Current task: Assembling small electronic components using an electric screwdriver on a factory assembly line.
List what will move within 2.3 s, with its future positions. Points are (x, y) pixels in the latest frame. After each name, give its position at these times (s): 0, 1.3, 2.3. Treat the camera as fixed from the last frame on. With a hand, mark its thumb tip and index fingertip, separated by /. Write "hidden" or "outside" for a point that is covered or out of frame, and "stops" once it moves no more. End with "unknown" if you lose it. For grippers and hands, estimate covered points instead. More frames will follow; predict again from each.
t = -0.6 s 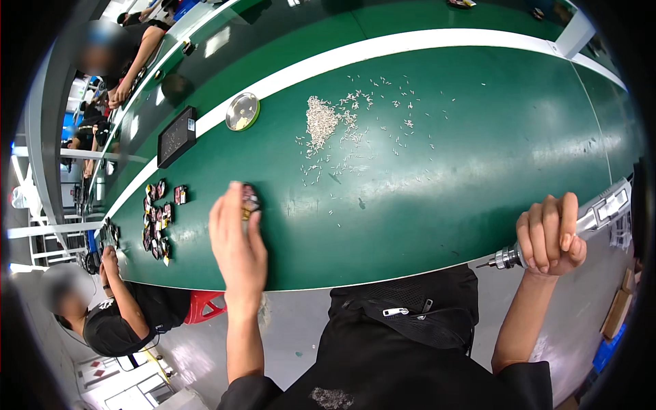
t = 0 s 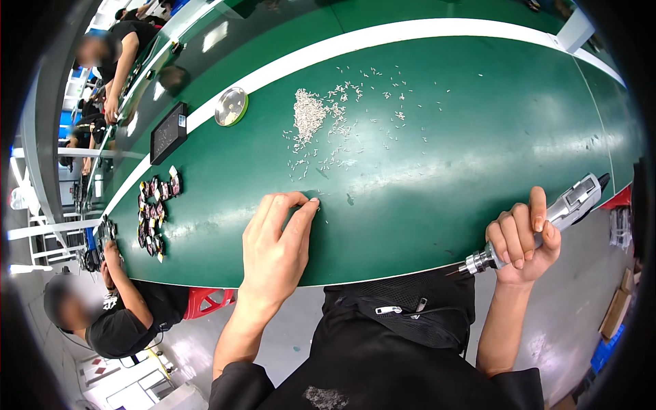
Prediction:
silver electric screwdriver: (533, 228) (536, 230) (528, 274)
left hand: (305, 215)/(312, 201) (325, 237)/(323, 237) (414, 283)/(415, 289)
right hand: (548, 224)/(540, 225) (554, 220)/(546, 223) (594, 259)/(584, 252)

